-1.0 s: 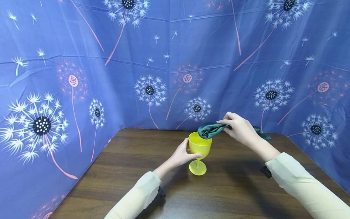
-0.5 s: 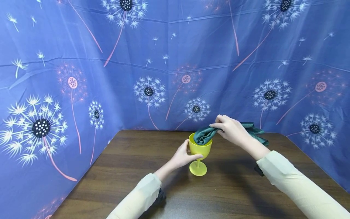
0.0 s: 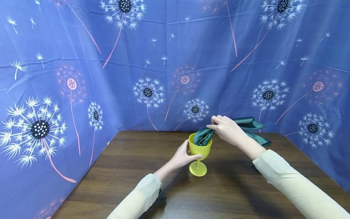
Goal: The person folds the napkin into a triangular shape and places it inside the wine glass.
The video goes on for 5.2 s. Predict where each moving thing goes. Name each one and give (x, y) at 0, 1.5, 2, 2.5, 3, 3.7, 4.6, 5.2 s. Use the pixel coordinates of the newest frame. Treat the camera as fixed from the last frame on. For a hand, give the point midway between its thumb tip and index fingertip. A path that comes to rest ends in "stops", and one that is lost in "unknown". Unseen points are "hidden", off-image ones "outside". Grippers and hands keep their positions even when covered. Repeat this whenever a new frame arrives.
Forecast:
dark green cloth napkin: (221, 129) (215, 135) stops
left hand: (202, 149) (202, 149) (203, 148) (203, 148) (203, 149) (204, 148) (202, 137) (212, 133)
right hand: (214, 128) (212, 137) (219, 137) (217, 137) (221, 136) (220, 136) (226, 143) (226, 142)

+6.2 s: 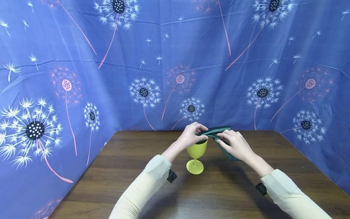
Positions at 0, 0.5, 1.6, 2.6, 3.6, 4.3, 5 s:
dark green cloth napkin: (211, 133) (210, 133) (205, 130) (198, 133) (192, 136) stops
left hand: (212, 135) (208, 133) (202, 125) (193, 122) (186, 122) (180, 126) (178, 130)
right hand: (221, 139) (221, 140) (220, 139) (215, 138) (215, 138) (216, 136) (216, 135)

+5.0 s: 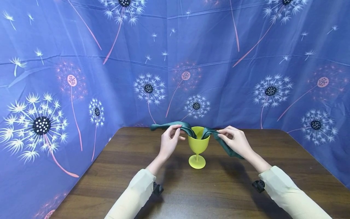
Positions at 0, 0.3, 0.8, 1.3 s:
left hand: (184, 128) (185, 128) (195, 133) (194, 131)

